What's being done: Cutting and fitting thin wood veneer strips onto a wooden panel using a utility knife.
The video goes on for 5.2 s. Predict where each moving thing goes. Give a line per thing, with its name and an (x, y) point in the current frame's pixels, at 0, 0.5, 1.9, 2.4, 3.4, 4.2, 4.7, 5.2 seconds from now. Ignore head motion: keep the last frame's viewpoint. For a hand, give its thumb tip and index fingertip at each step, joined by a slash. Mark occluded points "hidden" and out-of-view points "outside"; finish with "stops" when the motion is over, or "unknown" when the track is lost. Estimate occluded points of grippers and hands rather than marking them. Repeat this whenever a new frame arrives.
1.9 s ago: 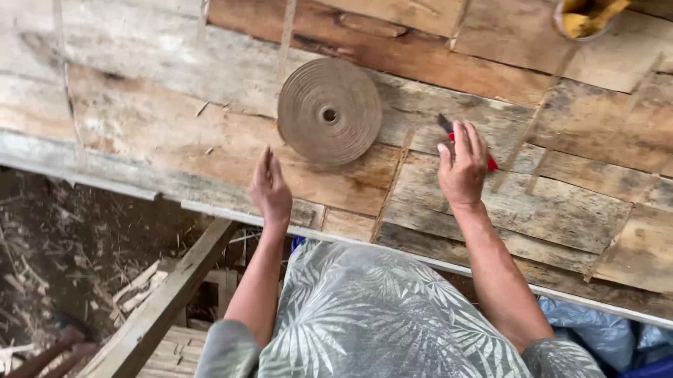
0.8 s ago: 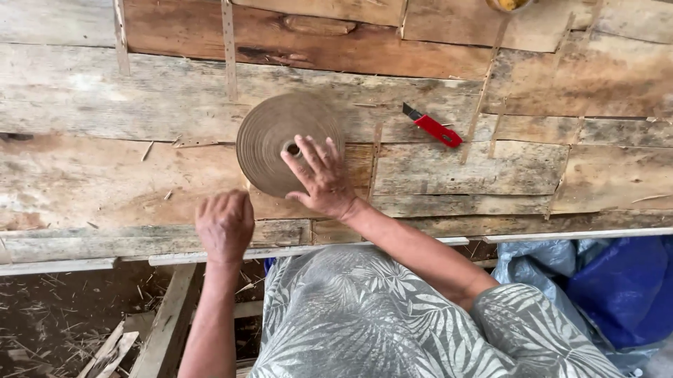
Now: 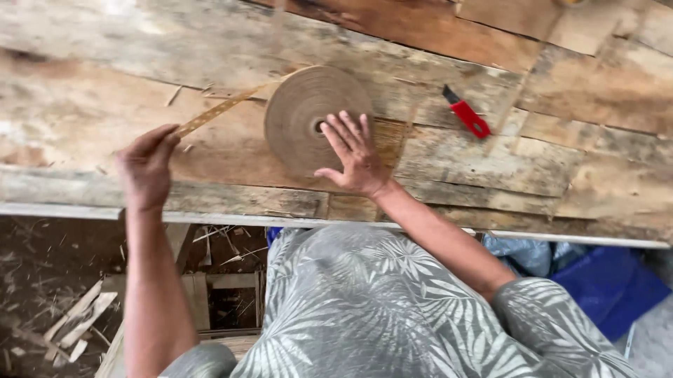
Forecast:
red utility knife: (466, 113) (466, 113) (255, 107) (251, 103) (257, 108) (255, 110) (254, 134) (254, 134)
perforated brown tape strip: hidden hidden hidden hidden hidden hidden (218, 118) (385, 165)
left hand: (177, 138)/(175, 126) (124, 150)/(119, 136) (214, 61)/(215, 63) (232, 66)/(226, 55) (226, 64)/(227, 66) (211, 85)/(219, 90) (208, 106)/(215, 103) (385, 189)/(381, 152)
right hand: (312, 173)/(323, 127) (448, 117)/(449, 105) (256, 132)/(261, 100) (258, 129)/(256, 96) (271, 138)/(263, 102) (262, 135)/(262, 103) (266, 147)/(275, 119) (395, 172)/(392, 166)

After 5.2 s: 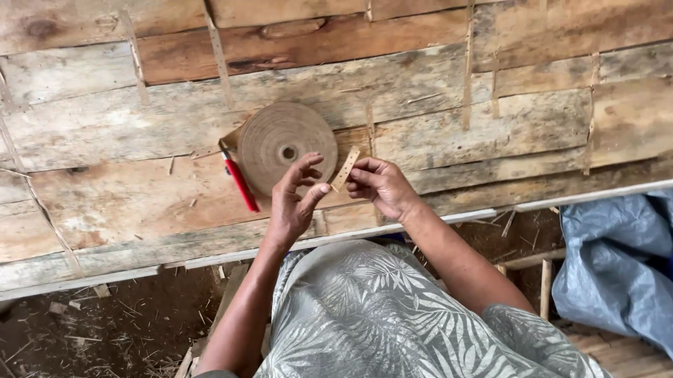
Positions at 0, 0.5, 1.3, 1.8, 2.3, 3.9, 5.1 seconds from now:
perforated brown tape strip: (345, 169) (422, 143) outside outside outside outside (516, 48)
left hand: (332, 187)/(320, 157) (422, 141)/(402, 109) outside outside outside (400, 86)/(380, 52) (389, 76)/(352, 45)
right hand: (355, 172)/(352, 168) (427, 128)/(419, 130) outside outside outside outside (519, 56)/(514, 40)

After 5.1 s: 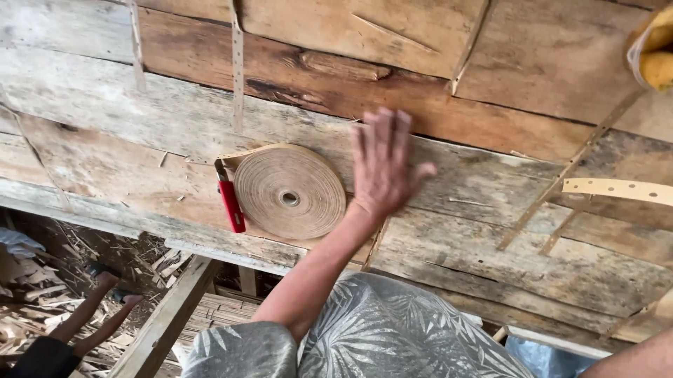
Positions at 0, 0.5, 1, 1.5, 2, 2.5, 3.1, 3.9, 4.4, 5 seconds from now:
perforated brown tape strip: (623, 189) (594, 186) (557, 182) (503, 176) (428, 137) (429, 266) (489, 357) (617, 339) (607, 333) (616, 337)
left hand: (438, 172)/(410, 121) (451, 192)/(447, 138) (354, 84)/(304, 43) (363, 108)/(360, 78) (323, 147)/(367, 126) (380, 246)/(382, 236) (465, 335)/(466, 328) (582, 329)/(574, 324) (583, 329)/(581, 326) (602, 336)/(588, 332)

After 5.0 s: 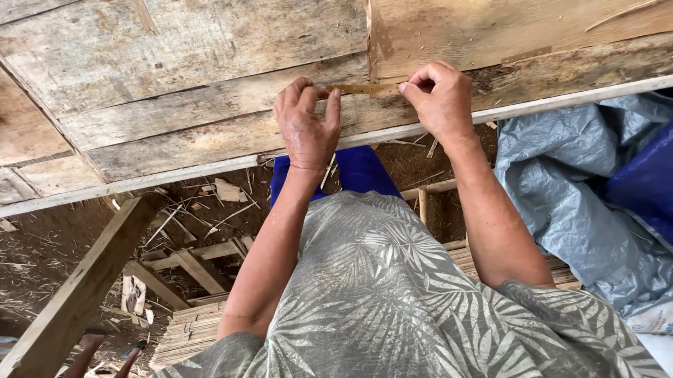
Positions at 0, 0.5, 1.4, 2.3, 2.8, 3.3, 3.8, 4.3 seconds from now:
perforated brown tape strip: (364, 89) (367, 91) (378, 82) (387, 92) (392, 85) (365, 95) (345, 105) (345, 105)
left hand: (337, 93)/(327, 99) (334, 93)/(330, 95) (335, 87)/(330, 85) (350, 117)/(361, 84) (376, 124)/(366, 83) (369, 131)/(339, 91) (347, 141)/(310, 104) (357, 135)/(321, 94)
right hand: (401, 85)/(413, 91) (403, 88)/(415, 93) (411, 89)/(433, 84) (363, 137)/(388, 91) (368, 127)/(382, 92) (373, 140)/(382, 100) (387, 131)/(384, 97) (395, 129)/(393, 99)

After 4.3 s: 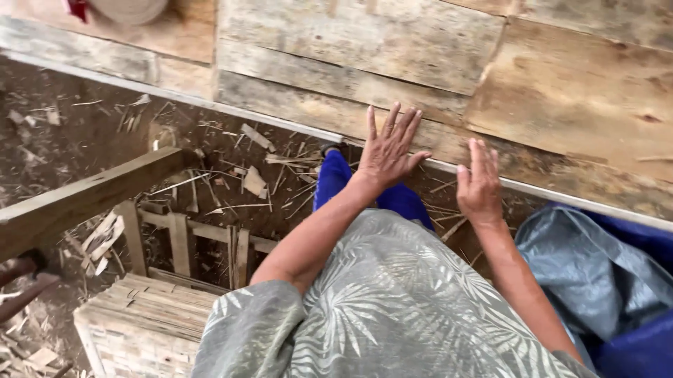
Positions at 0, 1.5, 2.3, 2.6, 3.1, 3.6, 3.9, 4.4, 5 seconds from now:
roll of brown paper tape: (128, 7) (128, 7) (128, 7) (128, 7) outside (209, 2) outside outside outside
red utility knife: (77, 8) (77, 8) outside outside outside outside outside outside outside
left hand: (431, 155)/(419, 112) (88, 82)/(44, 60) outside/(48, 4) outside outside outside outside outside outside
right hand: (462, 166)/(472, 141) (303, 171)/(305, 169) outside outside outside outside outside outside outside

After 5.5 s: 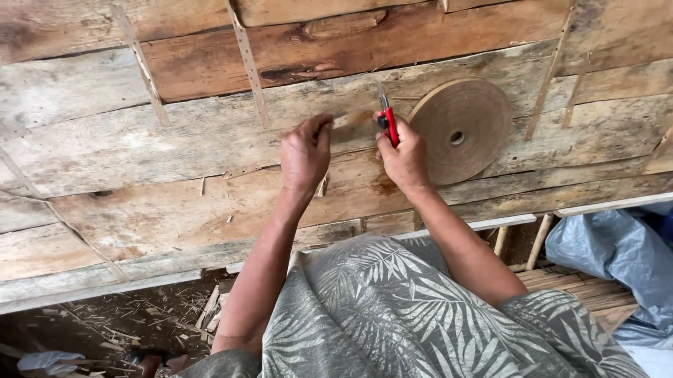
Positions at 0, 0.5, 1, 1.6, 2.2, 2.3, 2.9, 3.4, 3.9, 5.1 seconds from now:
red utility knife: (389, 122) (392, 118) (387, 143) (390, 155) (388, 188) stops
perforated brown tape strip: hidden hidden hidden (367, 109) (383, 163) (382, 164) (386, 161) (430, 121) outside outside
left hand: (327, 125)/(331, 116) (371, 111)/(367, 105) (369, 109)/(361, 106) (367, 108)/(362, 105) (383, 162)/(391, 139) (384, 167)/(392, 141) (387, 167)/(398, 142) (401, 143)/(414, 102) outside outside
right hand: (380, 136)/(377, 116) (385, 131)/(383, 109) (386, 159)/(389, 130) (392, 176)/(392, 145) (378, 147)/(364, 133) (376, 147)/(365, 139) (374, 138)/(368, 132) (457, 93)/(456, 83) outside outside

